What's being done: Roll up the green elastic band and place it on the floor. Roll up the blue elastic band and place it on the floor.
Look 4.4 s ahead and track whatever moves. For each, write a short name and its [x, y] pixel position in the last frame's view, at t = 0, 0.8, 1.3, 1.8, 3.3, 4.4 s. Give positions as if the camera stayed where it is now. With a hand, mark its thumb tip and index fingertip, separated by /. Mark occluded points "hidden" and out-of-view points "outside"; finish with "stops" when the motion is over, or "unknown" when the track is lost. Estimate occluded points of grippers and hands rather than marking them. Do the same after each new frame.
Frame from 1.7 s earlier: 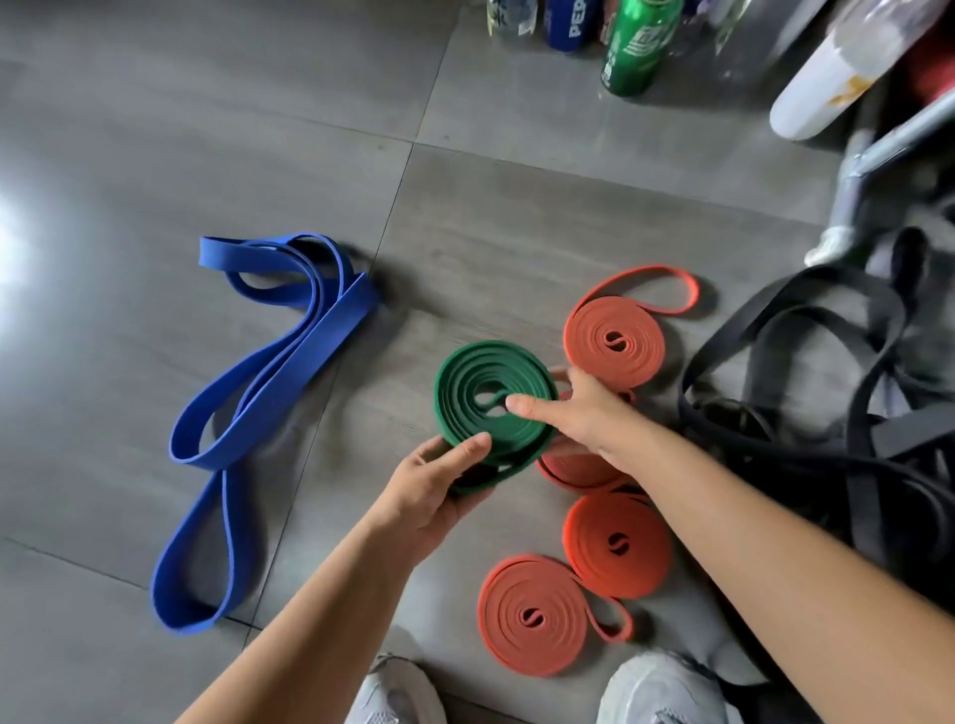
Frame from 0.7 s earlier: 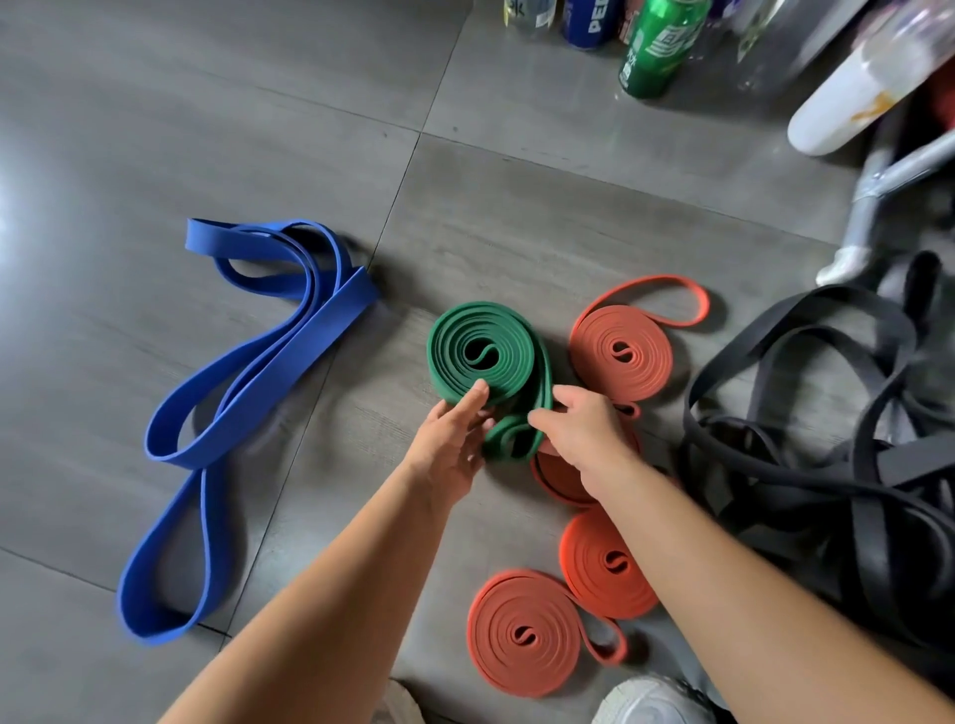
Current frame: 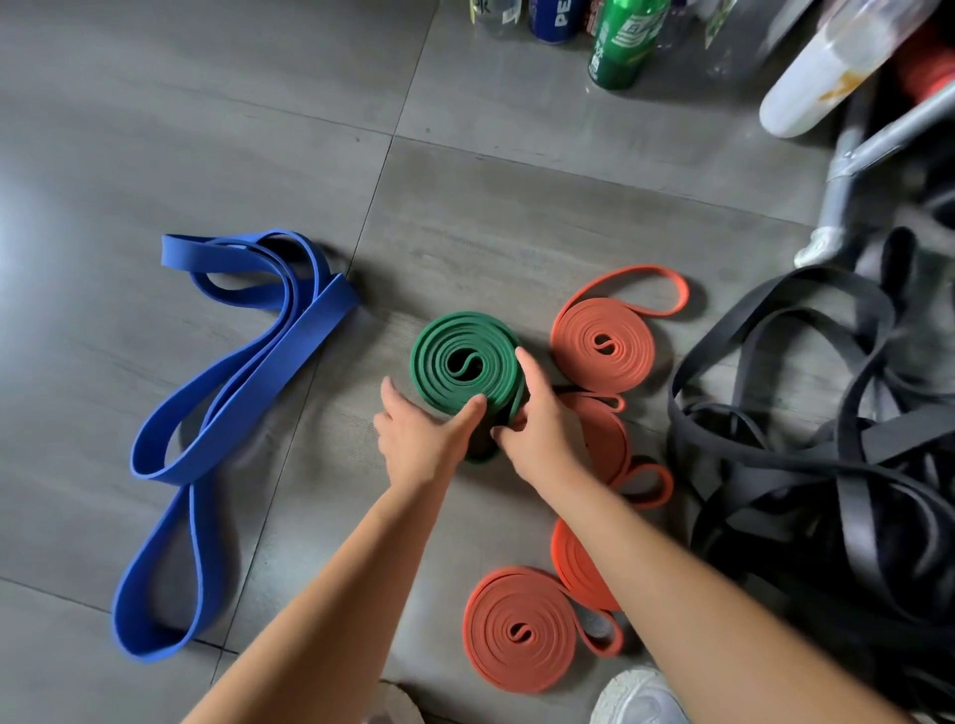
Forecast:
green elastic band: [466, 366] [487, 386] stops
blue elastic band: [243, 394] [243, 394] [243, 394] [172, 454] hidden hidden
left hand: [481, 395]/[397, 376] [452, 402]/[432, 362] [294, 388]/[237, 357] [299, 487]/[258, 465] unknown
right hand: [496, 426]/[518, 345] [510, 457]/[555, 378] [494, 452]/[511, 384] [486, 531]/[480, 439] unknown

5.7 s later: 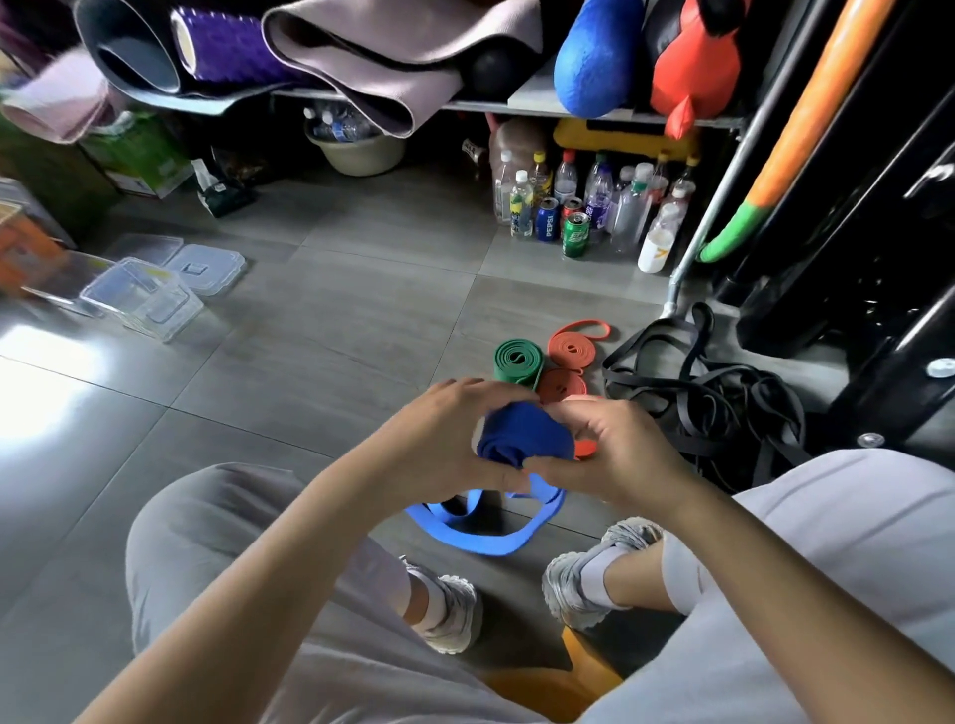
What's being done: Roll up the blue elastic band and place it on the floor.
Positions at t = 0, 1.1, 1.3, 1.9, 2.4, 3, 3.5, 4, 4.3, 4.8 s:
blue elastic band: [522, 439] [514, 442] [514, 414] [511, 441] [489, 362] [487, 359] [509, 406] [491, 317] [436, 175] [420, 196]
left hand: [533, 476]/[542, 394] [516, 466]/[520, 422] [509, 445]/[521, 387] [507, 456]/[513, 410] [482, 384]/[481, 328] [474, 391]/[466, 312] [513, 434]/[532, 342] [482, 332]/[482, 268] [415, 180]/[408, 117] [406, 215]/[397, 132]
right hand: [525, 465]/[517, 436] [516, 476]/[512, 441] [515, 459]/[518, 411] [511, 471]/[509, 436] [499, 419]/[496, 376] [516, 423]/[515, 356] [495, 435]/[503, 400] [482, 428]/[498, 392] [484, 285]/[481, 269] [497, 326]/[490, 282]

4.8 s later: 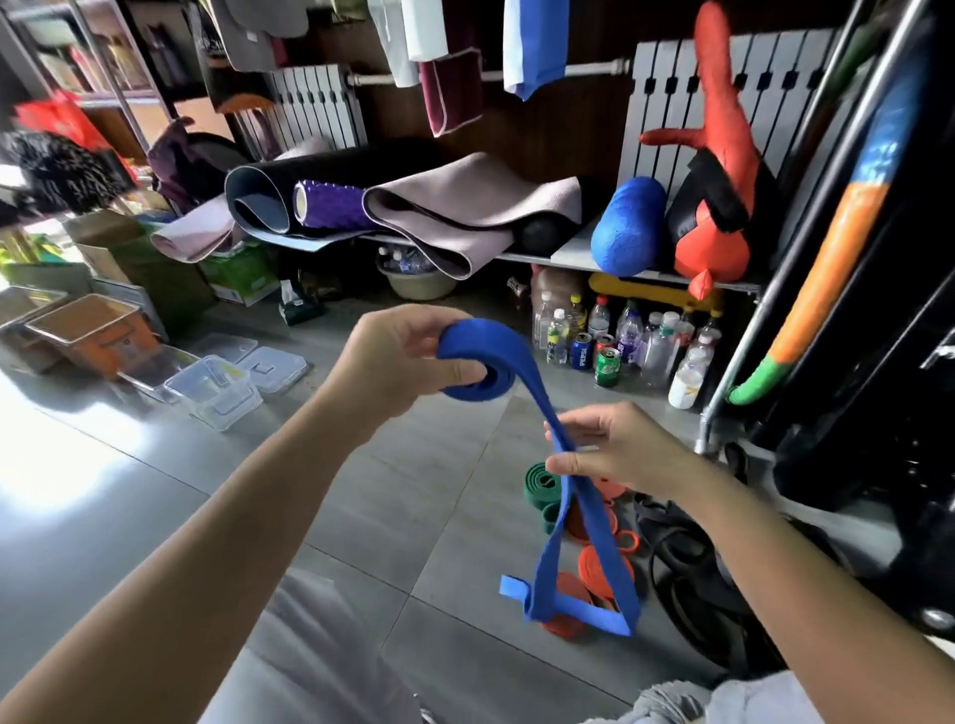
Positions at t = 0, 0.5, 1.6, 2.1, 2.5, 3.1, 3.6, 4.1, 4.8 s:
blue elastic band: [486, 361] [508, 448] [537, 537] [527, 539] [527, 502] [528, 530] [536, 472] [550, 530] [555, 477]
left hand: [475, 377]/[478, 324] [509, 461]/[515, 423] [512, 547]/[521, 514] [530, 560]/[536, 518] [537, 529]/[521, 478] [531, 553]/[535, 511] [535, 494]/[535, 455] [545, 552]/[558, 484] [553, 510]/[545, 442]
right hand: [539, 466]/[535, 428] [521, 473]/[519, 434] [552, 569]/[545, 525] [540, 581]/[537, 535] [544, 543]/[545, 490] [538, 569]/[533, 527] [548, 526]/[550, 476] [539, 558]/[545, 534] [584, 534]/[578, 468]

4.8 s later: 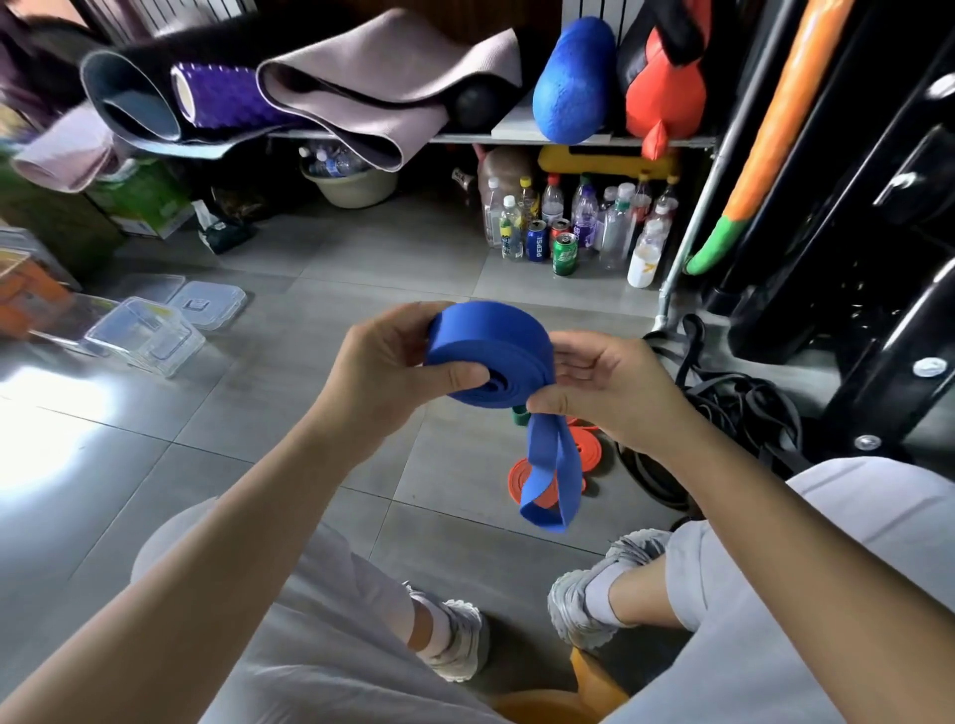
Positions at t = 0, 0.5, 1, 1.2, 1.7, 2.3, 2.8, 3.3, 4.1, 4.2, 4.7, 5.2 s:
blue elastic band: [491, 354] [508, 391] [493, 403] [494, 373] [502, 409] [443, 361] [360, 333] [388, 405] [442, 445] [441, 444] [450, 456] [482, 486]
left hand: [492, 388]/[477, 317] [508, 422]/[504, 333] [490, 431]/[492, 380] [494, 405]/[478, 347] [507, 437]/[502, 360] [440, 382]/[424, 353] [363, 350]/[333, 324] [380, 419]/[364, 394] [438, 462]/[433, 424] [435, 462]/[433, 419] [456, 474]/[445, 430] [503, 496]/[458, 466]
right hand: [527, 408]/[516, 341] [520, 419]/[510, 383] [521, 443]/[515, 382] [531, 416]/[521, 352] [515, 434]/[510, 407] [548, 514]/[532, 473] [568, 491]/[572, 486] [596, 516]/[590, 511] [454, 468]/[448, 423] [463, 472]/[455, 429] [487, 480]/[473, 439] [474, 511]/[485, 450]

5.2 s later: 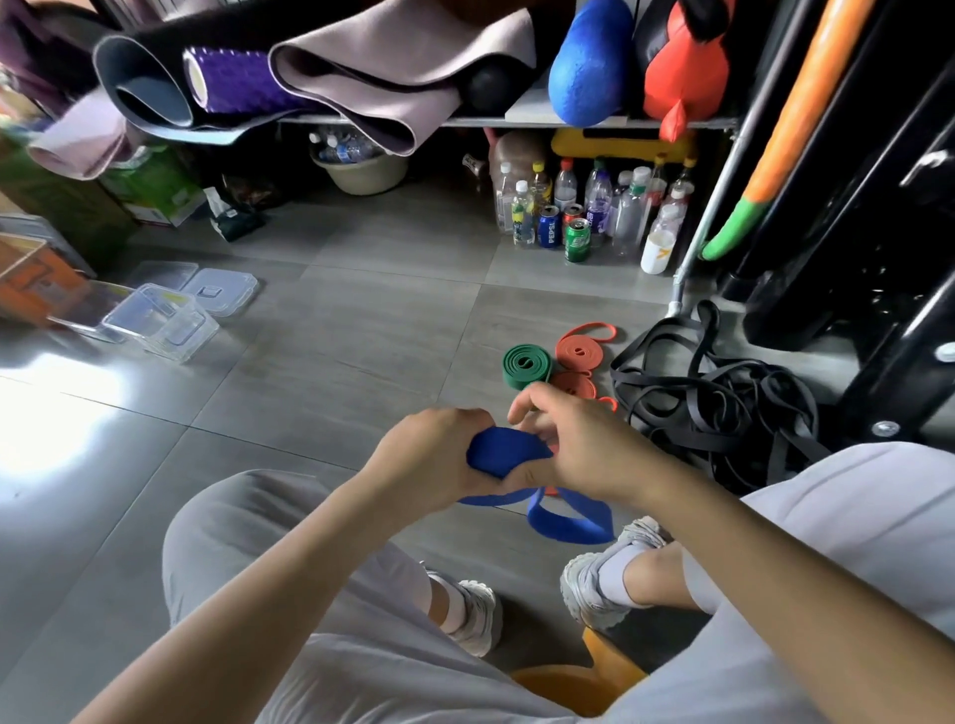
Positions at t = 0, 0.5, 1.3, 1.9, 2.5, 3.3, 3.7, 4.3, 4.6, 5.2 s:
blue elastic band: [504, 463] [487, 402] [505, 449] [481, 402] [460, 289] [504, 261] [495, 369] [488, 351] [490, 349] [526, 328]
left hand: [525, 473]/[480, 444] [492, 432]/[470, 378] [491, 460]/[479, 416] [483, 429]/[461, 381] [467, 304]/[453, 281] [505, 274]/[502, 279] [492, 388]/[481, 398] [474, 382]/[466, 378] [476, 381]/[469, 380] [556, 385]/[543, 367]
right hand: [497, 487]/[507, 428] [535, 449]/[519, 392] [506, 463]/[493, 401] [541, 434]/[522, 379] [529, 281]/[524, 276] [505, 304]/[514, 294] [495, 403]/[509, 406] [481, 397]/[495, 403] [486, 393]/[503, 399] [590, 405]/[586, 401]

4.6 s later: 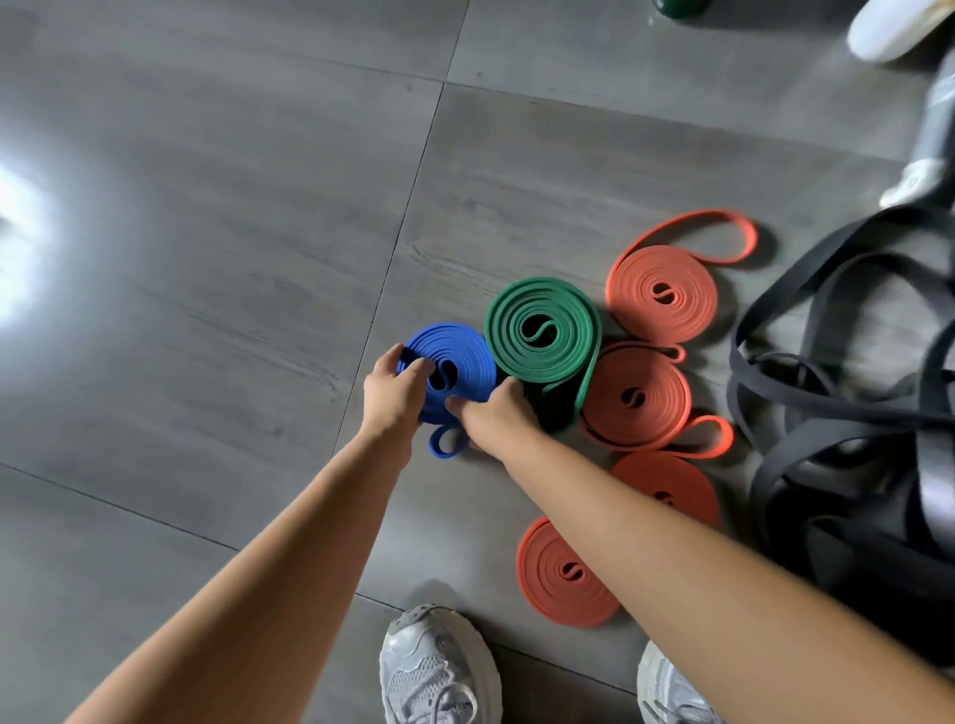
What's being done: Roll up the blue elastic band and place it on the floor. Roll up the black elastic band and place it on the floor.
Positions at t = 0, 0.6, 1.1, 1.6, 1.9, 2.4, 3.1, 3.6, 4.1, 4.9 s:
black elastic band: [855, 448] [855, 448] [873, 479] outside hidden hidden hidden outside hidden hidden
left hand: [427, 367]/[416, 348] [613, 415]/[583, 354] [733, 503]/[721, 473] unknown
right hand: [448, 397]/[486, 394] [686, 464]/[676, 446] [758, 519]/[778, 546] unknown

